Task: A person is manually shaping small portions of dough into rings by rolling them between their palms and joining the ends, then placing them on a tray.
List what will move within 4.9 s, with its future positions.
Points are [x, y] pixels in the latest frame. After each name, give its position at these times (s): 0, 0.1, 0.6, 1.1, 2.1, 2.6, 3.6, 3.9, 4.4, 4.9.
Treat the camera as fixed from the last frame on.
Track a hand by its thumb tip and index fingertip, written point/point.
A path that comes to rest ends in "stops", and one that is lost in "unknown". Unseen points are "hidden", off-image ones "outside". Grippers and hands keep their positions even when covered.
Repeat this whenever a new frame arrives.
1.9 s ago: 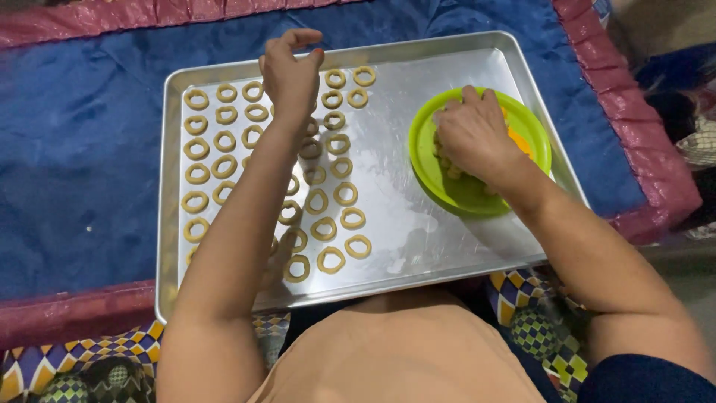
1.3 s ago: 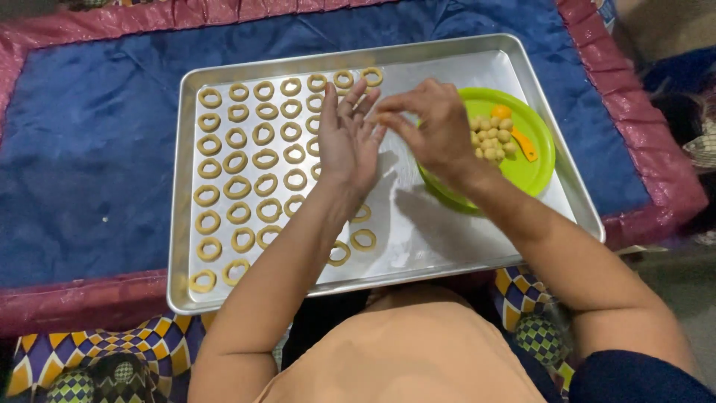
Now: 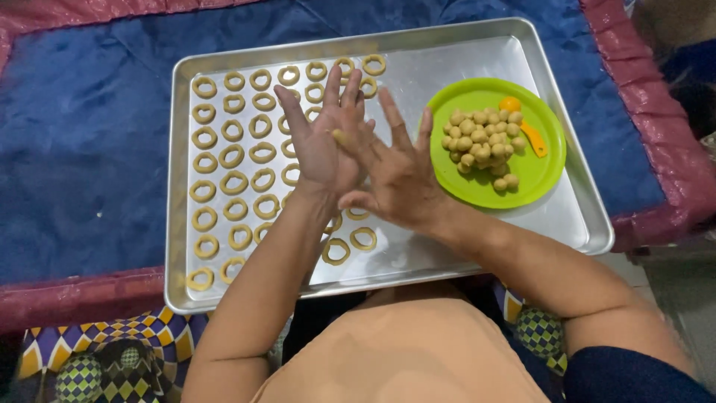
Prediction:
left hand: [277, 99]/[343, 61] [283, 100]/[349, 65] [290, 98]/[370, 74] [293, 100]/[374, 77] [282, 101]/[368, 73] [287, 102]/[366, 79] [291, 101]/[372, 76] [295, 100]/[372, 80] [296, 101]/[368, 78] [292, 107]/[371, 80]
right hand: [339, 200]/[335, 131] [334, 221]/[332, 134] [349, 180]/[346, 113] [339, 200]/[349, 117] [350, 213]/[344, 126] [340, 204]/[340, 120] [346, 195]/[349, 109] [344, 204]/[344, 119] [345, 257]/[328, 153] [345, 226]/[343, 127]

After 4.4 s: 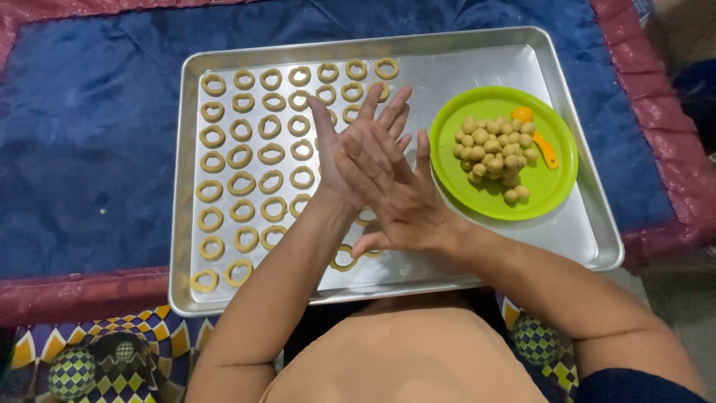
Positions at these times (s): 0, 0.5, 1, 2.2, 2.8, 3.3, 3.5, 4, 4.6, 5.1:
small yellow dough piece: [359, 139] [360, 140] [361, 142] [379, 122] [384, 130] [382, 117] stops
left hand: [307, 102]/[380, 81] [302, 108]/[382, 83] [306, 103]/[382, 82] [376, 94]/[382, 90] [382, 113]/[380, 115] [372, 93]/[369, 97] [374, 91]/[371, 98] [374, 95]/[370, 97] [369, 89]/[366, 88] [392, 116]/[394, 95]
right hand: [351, 263]/[338, 157] [352, 232]/[354, 131] [354, 211]/[359, 114] [385, 141]/[383, 119] [382, 137]/[383, 125] [388, 101]/[392, 92] [396, 98]/[400, 98] [391, 100]/[387, 103] [416, 89]/[410, 96] [478, 139]/[483, 140]

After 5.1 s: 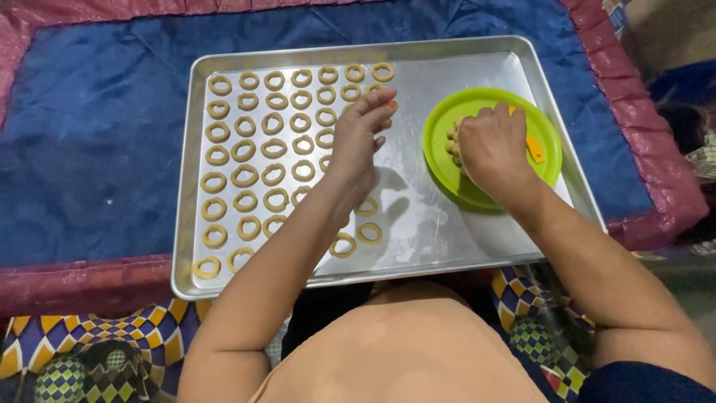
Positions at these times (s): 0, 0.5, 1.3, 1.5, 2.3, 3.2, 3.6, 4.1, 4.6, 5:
small yellow dough piece: hidden hidden hidden [362, 140] [347, 141] [356, 144] [360, 146] [350, 141] [348, 144] [353, 145]
left hand: [393, 111]/[394, 93] [314, 92]/[364, 72] [288, 101]/[352, 68] [290, 104]/[352, 72] [287, 100]/[348, 75] [291, 104]/[355, 80] stops
right hand: [471, 136]/[476, 137] [355, 184]/[346, 143] [355, 232]/[347, 142] [354, 198]/[361, 118] [353, 236]/[340, 150] [349, 222]/[343, 138] [354, 209]/[354, 128] [349, 210]/[350, 127] [350, 221]/[347, 134] [351, 242]/[335, 152]

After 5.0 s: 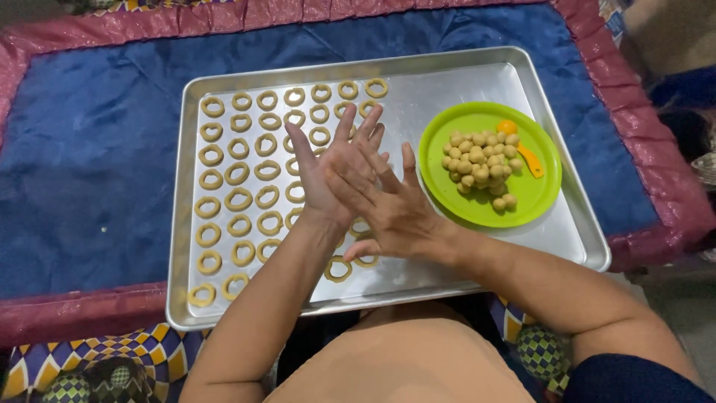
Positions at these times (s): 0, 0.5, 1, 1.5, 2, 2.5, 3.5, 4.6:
small yellow dough piece: [345, 166] [352, 167] [359, 169] [350, 165] [340, 162] hidden hidden [384, 167]
left hand: [282, 129]/[349, 103] [286, 132]/[356, 107] [287, 134]/[365, 106] [282, 130]/[355, 104] [285, 131]/[362, 104] [290, 126]/[363, 103] [292, 130]/[369, 104] [390, 142]/[403, 146]
right hand: [344, 265]/[326, 174] [347, 265]/[327, 173] [350, 226]/[353, 132] [341, 257]/[328, 163] [342, 239]/[340, 151] [343, 274]/[324, 175] [351, 234]/[347, 142] [387, 130]/[382, 118]

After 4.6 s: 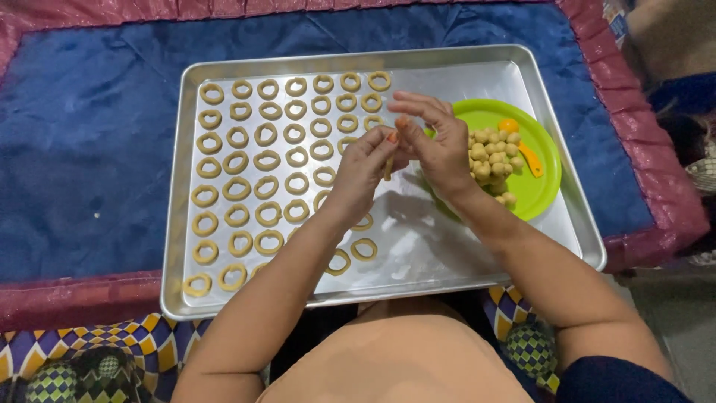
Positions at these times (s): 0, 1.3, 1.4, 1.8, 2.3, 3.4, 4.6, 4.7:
small yellow dough piece: [389, 159] [387, 159] [386, 160] [384, 156] [381, 142] stops
left hand: [396, 134]/[408, 139] [369, 146]/[365, 144] [373, 148]/[363, 149] [372, 143]/[365, 143] [368, 132]/[366, 132] [364, 138]/[367, 135] stops
right hand: [394, 121]/[389, 109] [408, 136]/[412, 134] [400, 144]/[410, 147] [390, 144]/[394, 142] [386, 138]/[386, 134] stops

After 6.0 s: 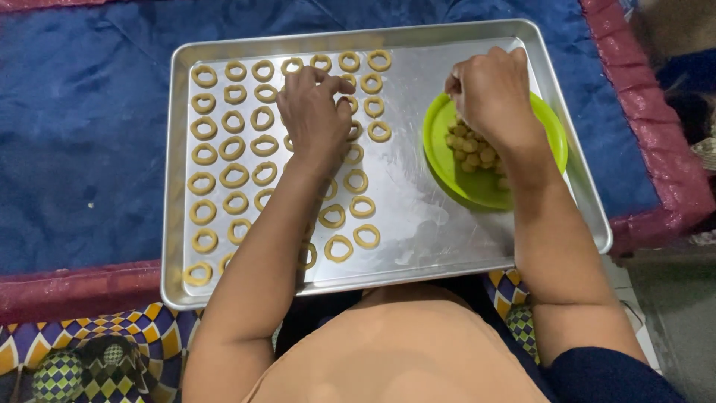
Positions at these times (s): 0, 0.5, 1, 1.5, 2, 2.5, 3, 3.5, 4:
small yellow dough piece: hidden hidden [369, 131] [329, 127] [320, 125] [340, 124] [337, 132] [334, 139] [329, 145]
left hand: [343, 100]/[350, 96] [345, 100]/[352, 90] [331, 73]/[386, 59] [258, 74]/[326, 36] [249, 80]/[303, 41] [278, 77]/[345, 45] [265, 90]/[333, 55] [269, 96]/[343, 59] [278, 93]/[349, 75]
right hand: [456, 84]/[453, 88] [465, 109]/[469, 117] [375, 130]/[367, 121] [325, 210]/[332, 119] [314, 212]/[322, 125] [342, 201]/[338, 120] [338, 211]/[332, 133] [343, 235]/[328, 154] [345, 244]/[326, 160]

